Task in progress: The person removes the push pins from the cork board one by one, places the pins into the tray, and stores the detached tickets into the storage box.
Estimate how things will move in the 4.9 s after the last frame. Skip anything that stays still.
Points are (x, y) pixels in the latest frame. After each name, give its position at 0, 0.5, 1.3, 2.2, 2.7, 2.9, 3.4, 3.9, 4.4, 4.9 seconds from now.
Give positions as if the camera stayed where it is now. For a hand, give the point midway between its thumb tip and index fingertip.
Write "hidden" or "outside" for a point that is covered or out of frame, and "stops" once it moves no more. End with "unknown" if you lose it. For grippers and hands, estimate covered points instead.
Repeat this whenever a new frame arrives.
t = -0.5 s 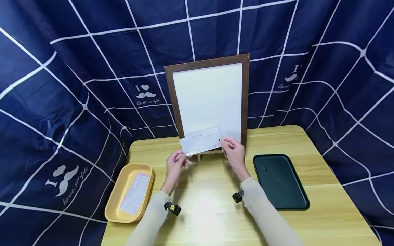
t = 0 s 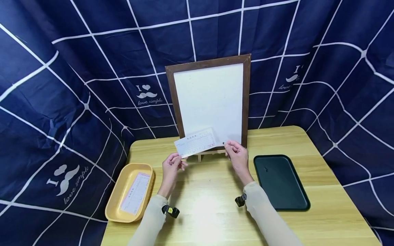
white paper ticket: (196, 143) (189, 144) (179, 148) (172, 155) (166, 157) (164, 157) (159, 159) (154, 161) (148, 164) (141, 167)
small black push pin: (223, 143) (226, 145) (231, 147) (236, 150) (239, 152) (241, 154) (246, 156) (250, 160) (253, 162) (255, 164)
left hand: (187, 156) (180, 159) (172, 164) (166, 171) (161, 174) (159, 175) (154, 177) (148, 180) (143, 184) (136, 187)
right hand: (231, 145) (233, 147) (238, 149) (244, 152) (247, 154) (249, 154) (254, 158) (258, 161) (260, 163) (262, 166)

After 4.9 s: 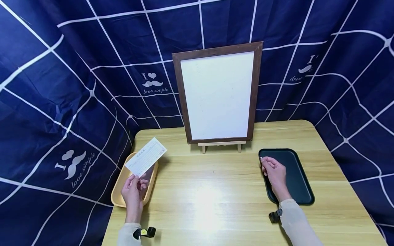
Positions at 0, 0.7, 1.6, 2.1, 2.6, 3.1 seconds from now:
white paper ticket: (146, 157) (140, 162) (132, 170) (132, 174) (132, 176) (133, 179)
small black push pin: (260, 158) (264, 160) (268, 164) (270, 166) (273, 167) (273, 168)
left hand: (141, 176) (136, 182) (130, 190) (128, 194) stops
right hand: (268, 160) (271, 161) (276, 165) (278, 167) (281, 168) (281, 169)

